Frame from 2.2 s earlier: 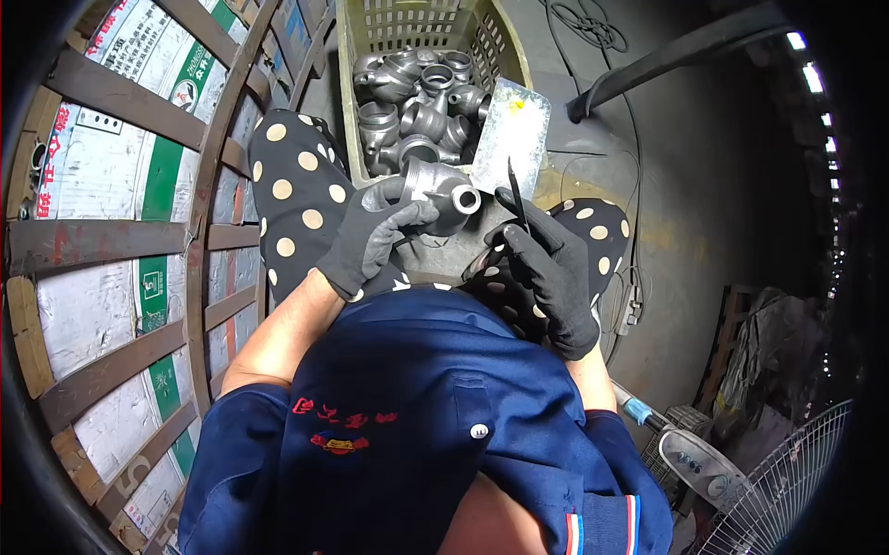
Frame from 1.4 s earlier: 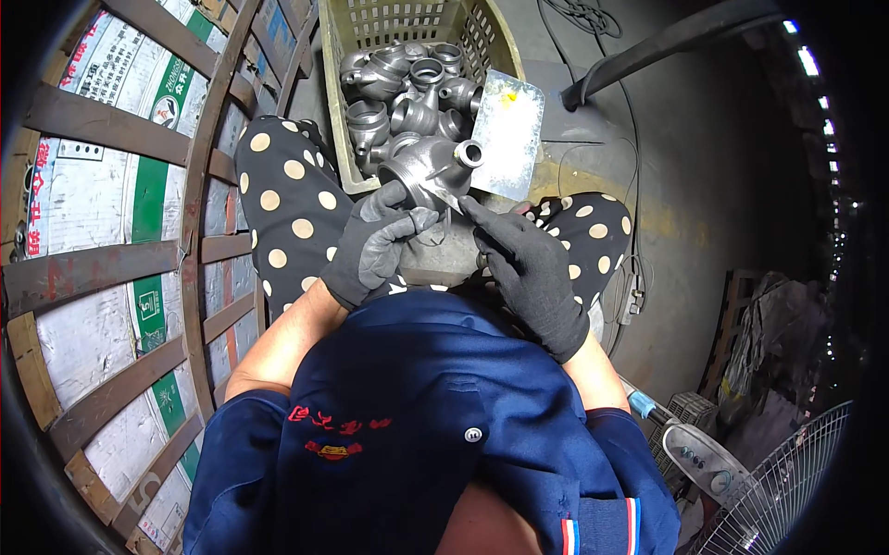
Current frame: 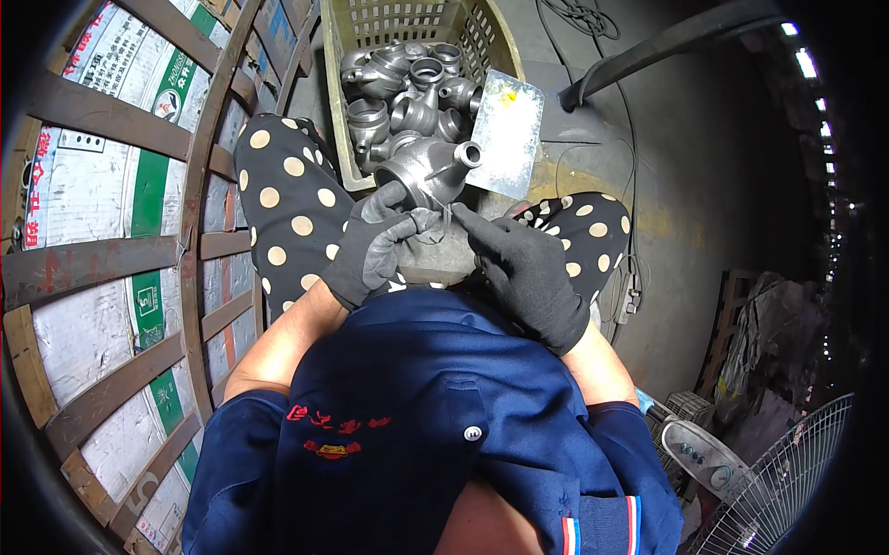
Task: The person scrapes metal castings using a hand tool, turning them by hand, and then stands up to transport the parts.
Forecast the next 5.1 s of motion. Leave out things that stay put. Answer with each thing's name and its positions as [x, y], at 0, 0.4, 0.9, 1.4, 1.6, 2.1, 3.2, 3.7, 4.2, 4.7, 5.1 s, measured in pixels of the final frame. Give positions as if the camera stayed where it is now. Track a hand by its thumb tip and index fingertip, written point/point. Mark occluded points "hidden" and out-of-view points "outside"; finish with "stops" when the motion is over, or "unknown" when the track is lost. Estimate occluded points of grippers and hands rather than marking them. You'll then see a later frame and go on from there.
grey metal casting with spouts: [425, 172] [423, 170] [424, 172] [425, 174] [434, 176] [442, 187] [446, 202] [430, 174] [426, 189] [424, 191] [416, 176]
thin metal scraper blade: [453, 210] [457, 204] [451, 206] [458, 205] [446, 218] [457, 222] [511, 212] [484, 211] [469, 154] [513, 155] [498, 188]
left hand: [430, 216]/[433, 186] [429, 218]/[432, 185] [428, 217]/[432, 187] [431, 218]/[434, 192] [425, 224]/[430, 201] [433, 234]/[445, 199] [416, 181]/[429, 177] [381, 153]/[434, 155] [378, 154]/[426, 156] [390, 154]/[444, 159] [368, 148]/[414, 146]
right hand: [485, 250]/[463, 204] [488, 245]/[469, 196] [489, 243]/[467, 198] [466, 236]/[459, 191] [431, 235]/[430, 182] [451, 241]/[442, 205] [473, 217]/[476, 186] [445, 221]/[442, 188] [440, 182]/[454, 129] [478, 180]/[489, 137] [471, 211]/[475, 175]

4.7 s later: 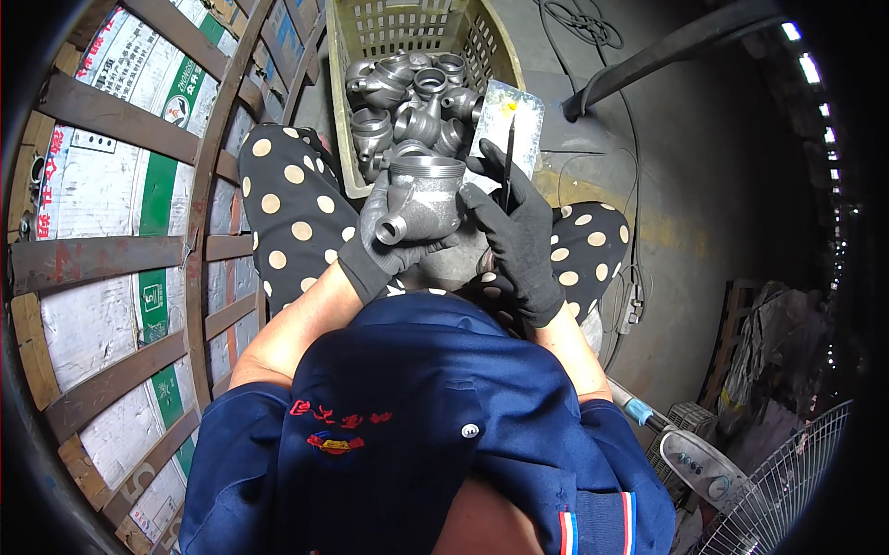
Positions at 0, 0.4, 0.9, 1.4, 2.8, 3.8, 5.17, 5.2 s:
grey metal casting with spouts: [422, 198] [416, 185] [428, 173] [435, 175] hidden hidden hidden hidden
grey metal casting with spouts: [383, 83] [383, 83] [383, 83] [383, 83] [383, 83] [444, 124] [426, 178] [426, 176]
thin metal scraper blade: [508, 164] [494, 196] [517, 184] [516, 188] [480, 170] [512, 136] [492, 188] [484, 189]
left hand: [390, 162]/[443, 168] [370, 156]/[415, 155] [367, 156]/[379, 145] [384, 154]/[395, 152] unknown
right hand: [473, 188]/[485, 146] [467, 218]/[472, 183] [489, 205]/[482, 185] [506, 200]/[479, 194] [489, 186]/[466, 186] [499, 151]/[483, 140] [516, 230]/[506, 187] [512, 235]/[502, 192]

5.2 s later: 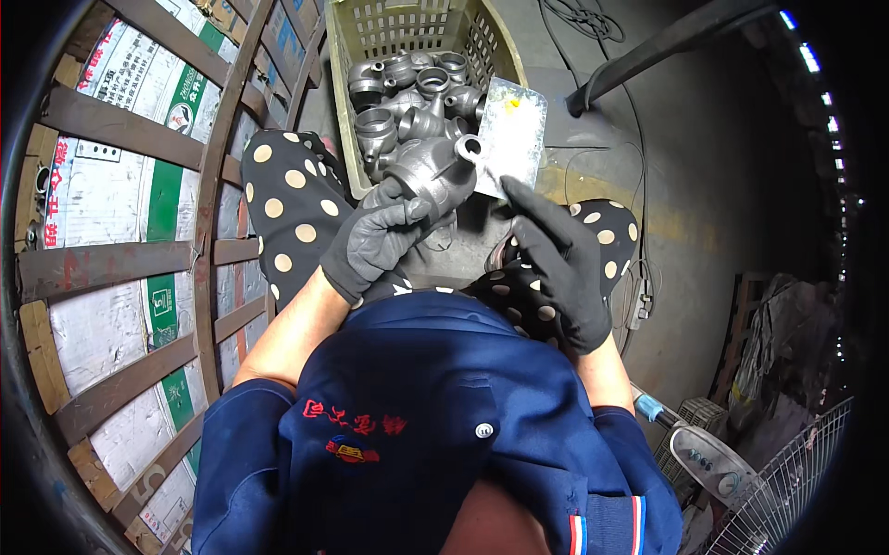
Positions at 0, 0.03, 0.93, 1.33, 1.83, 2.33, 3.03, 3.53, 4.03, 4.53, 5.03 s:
grey metal casting with spouts: [429, 176] [428, 174] [448, 193] [473, 204] [475, 208] [463, 197] [460, 193] [454, 194] [445, 187] [458, 185] [470, 195]
thin metal scraper blade: [495, 185] [486, 185] [516, 183] [539, 176] hidden hidden [538, 209] [516, 228] [525, 214] [519, 199] hidden
left hand: [421, 204]/[439, 166] [422, 206]/[438, 166] [448, 224]/[449, 187] [436, 254]/[436, 193] [435, 244]/[436, 181] [414, 224]/[408, 174] [437, 232]/[449, 205] [434, 230]/[451, 201] [437, 236]/[447, 213] [390, 186]/[381, 137] [415, 206]/[405, 158]
right hand: [519, 226]/[508, 183] [516, 231]/[505, 188] [484, 180]/[501, 146] [525, 199]/[503, 188] [511, 203]/[486, 198] [515, 193]/[488, 180] [488, 208]/[499, 183] [486, 236]/[498, 189] [478, 226]/[494, 180] [519, 197]/[507, 209] [510, 204]/[492, 204]

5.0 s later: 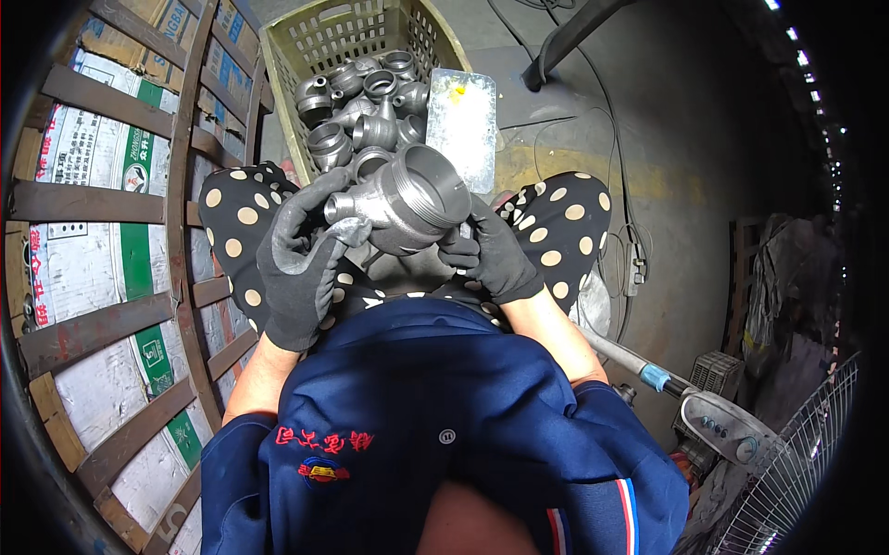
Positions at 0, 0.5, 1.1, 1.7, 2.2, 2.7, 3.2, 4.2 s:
grey metal casting with spouts: [408, 201] [398, 203] [389, 201] [393, 197] [393, 197] [388, 199] [365, 189] [357, 189]
thin metal scraper blade: hidden hidden [508, 158] [483, 205] [455, 233] [456, 237] [448, 218] [411, 227]
left hand: [352, 226]/[335, 179] [347, 228]/[324, 183] [314, 226]/[304, 190] [379, 234]/[394, 217] [373, 236]/[387, 204] [387, 245]/[394, 205] [359, 233]/[368, 194] [375, 230]/[376, 200]
right hand: [462, 198]/[442, 202] [458, 201]/[428, 194] [458, 196]/[450, 179] [438, 209]/[443, 178] [436, 232]/[438, 179] [432, 239]/[433, 183] [466, 241]/[452, 195] [434, 250]/[417, 213]

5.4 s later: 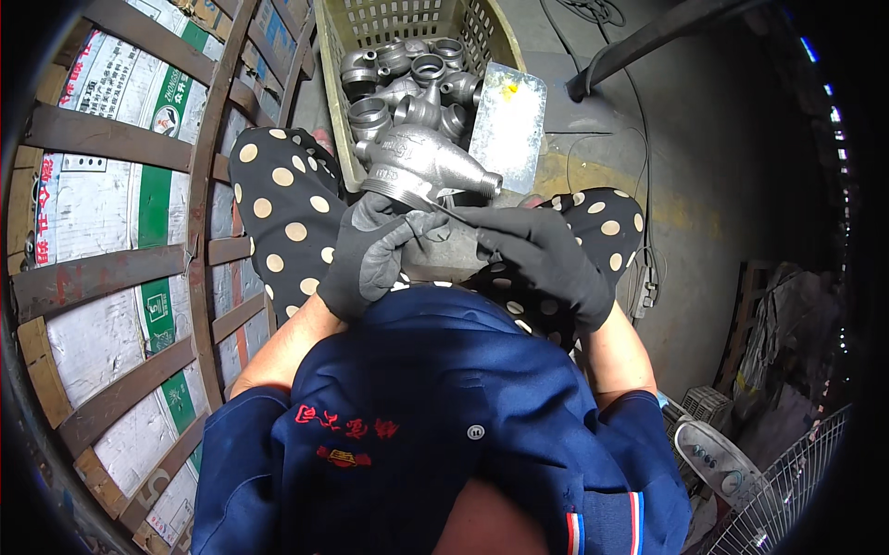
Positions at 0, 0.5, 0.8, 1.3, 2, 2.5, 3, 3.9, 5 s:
thin metal scraper blade: [453, 215] [456, 220] [455, 216] [460, 219] [441, 219] [458, 209] [448, 219] [453, 198] [469, 225]
right hand: [491, 241]/[463, 208] [494, 246]/[471, 214] [489, 245]/[468, 213] [492, 252]/[472, 216] [486, 256]/[461, 218] [490, 228]/[468, 195] [490, 245]/[466, 207] [492, 240]/[467, 195] [456, 243]/[448, 182]

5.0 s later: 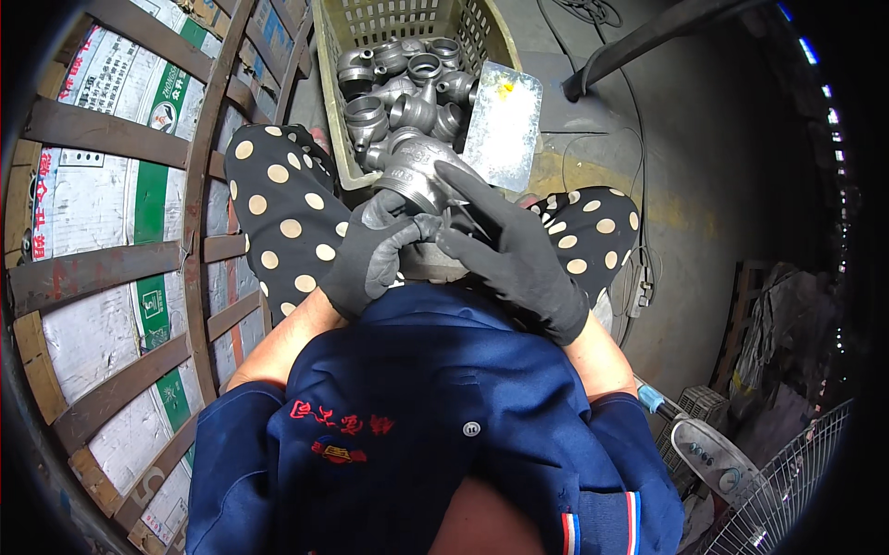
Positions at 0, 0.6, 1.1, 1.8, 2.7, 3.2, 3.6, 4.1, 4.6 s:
grey metal casting with spouts: [424, 176] [431, 171] [430, 176] [418, 158] stops
thin metal scraper blade: [464, 221] [450, 224] [493, 183] [462, 184] [458, 211] [465, 210] [455, 190] stops
left hand: [426, 219]/[435, 198] [421, 214]/[429, 192] [402, 196]/[420, 165] [418, 196]/[426, 164] [419, 206]/[425, 180] [414, 208]/[422, 178] [418, 204]/[421, 182] stops
right hand: [451, 238]/[444, 178] [446, 235]/[431, 182] [488, 224]/[491, 180] [489, 227]/[478, 175] [482, 234]/[464, 204] [490, 223]/[472, 206] [482, 228]/[469, 194] [478, 241]/[453, 196] [484, 228]/[468, 196]

